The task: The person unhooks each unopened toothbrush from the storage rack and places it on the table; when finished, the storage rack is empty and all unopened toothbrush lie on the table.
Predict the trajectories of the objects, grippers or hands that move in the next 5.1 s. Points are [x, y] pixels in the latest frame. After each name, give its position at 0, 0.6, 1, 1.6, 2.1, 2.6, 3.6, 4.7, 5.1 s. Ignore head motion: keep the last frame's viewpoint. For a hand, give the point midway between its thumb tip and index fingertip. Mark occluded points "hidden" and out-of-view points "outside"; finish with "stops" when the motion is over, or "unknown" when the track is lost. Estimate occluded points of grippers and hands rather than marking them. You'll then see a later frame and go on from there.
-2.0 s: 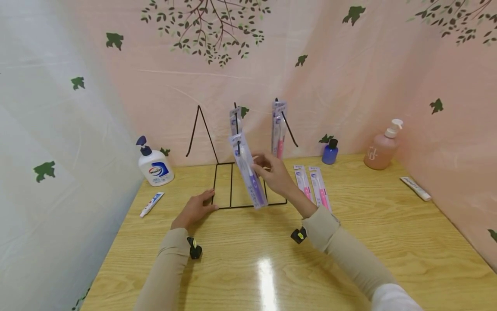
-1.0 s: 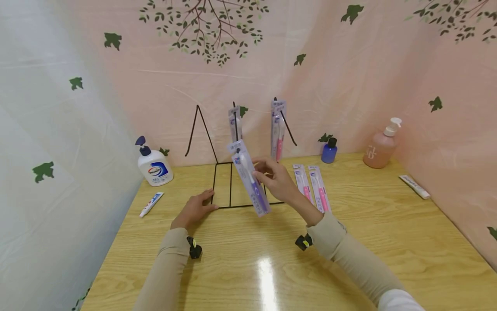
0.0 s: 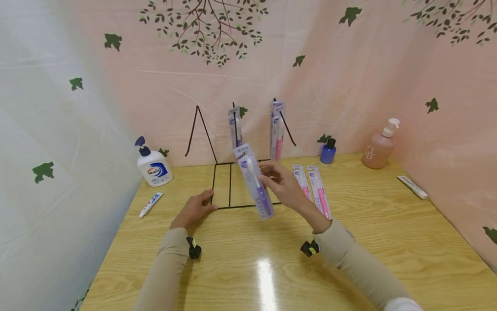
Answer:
purple toothbrush in blister pack: [255, 181] [279, 180] [295, 178] [325, 171] [337, 185] [337, 191] [338, 194] [334, 192] [334, 192]
right hand: [259, 172] [284, 168] [299, 165] [328, 158] [340, 169] [337, 177] [337, 181] [322, 167] [295, 167]

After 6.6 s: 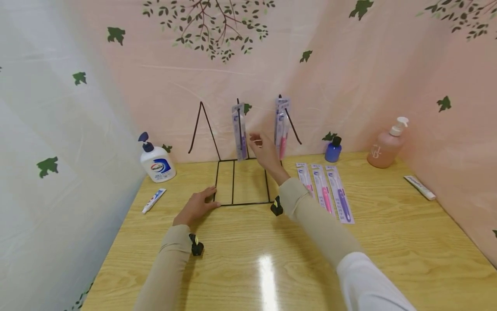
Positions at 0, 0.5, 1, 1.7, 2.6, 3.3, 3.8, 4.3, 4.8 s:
purple toothbrush in blister pack: [240, 133] [240, 133] [240, 135] [242, 141] [245, 154] [249, 164] [252, 174] [254, 178] [255, 183]
right hand: [250, 137] [246, 129] [245, 129] [247, 134] [250, 147] [254, 159] [257, 167] [258, 172] [261, 175]

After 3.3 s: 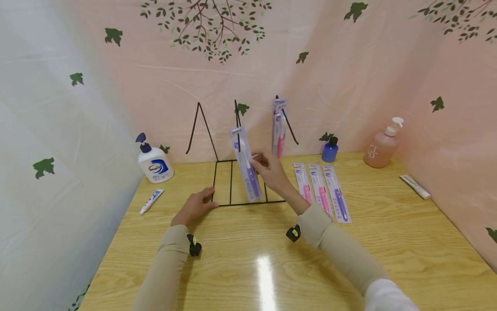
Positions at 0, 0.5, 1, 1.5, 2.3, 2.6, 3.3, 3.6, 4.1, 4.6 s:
purple toothbrush in blister pack: [246, 164] [250, 174] [251, 179] [253, 183] [286, 179] [304, 177] [344, 177] [356, 183] [358, 192] [354, 195]
right hand: [251, 159] [254, 167] [256, 172] [258, 175] [294, 171] [310, 168] [349, 166] [359, 171] [359, 182] [354, 186]

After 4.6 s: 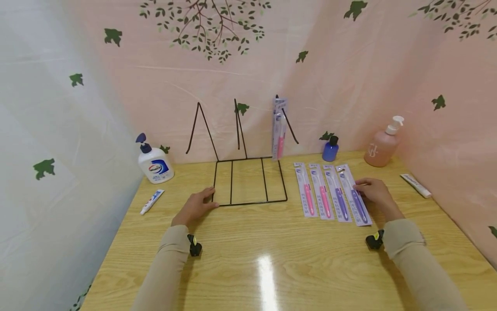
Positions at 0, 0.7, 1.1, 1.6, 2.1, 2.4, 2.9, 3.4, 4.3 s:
right hand: [355, 185] [357, 185] [354, 176] [334, 160] [309, 151] [297, 145] [289, 131] stops

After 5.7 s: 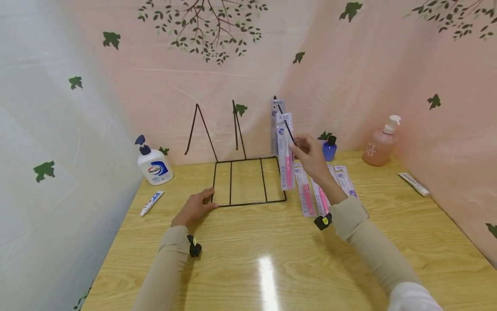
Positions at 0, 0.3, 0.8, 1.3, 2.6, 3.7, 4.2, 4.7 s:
pink toothbrush in blister pack: [286, 152] [288, 155] [291, 159] [292, 164] [301, 176] [335, 174] [360, 177] [374, 188]
right hand: [292, 143] [293, 146] [297, 151] [299, 155] [306, 166] [342, 164] [364, 164] [374, 171]

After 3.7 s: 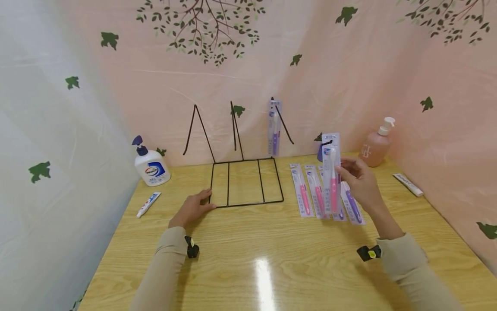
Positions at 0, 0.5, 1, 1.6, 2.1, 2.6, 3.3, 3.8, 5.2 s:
pink toothbrush in blister pack: [332, 174] [356, 177] [370, 188] [365, 196] stops
right hand: [339, 164] [360, 165] [369, 171] [362, 181] [362, 184] [363, 185] [359, 174] [331, 151] [280, 126]

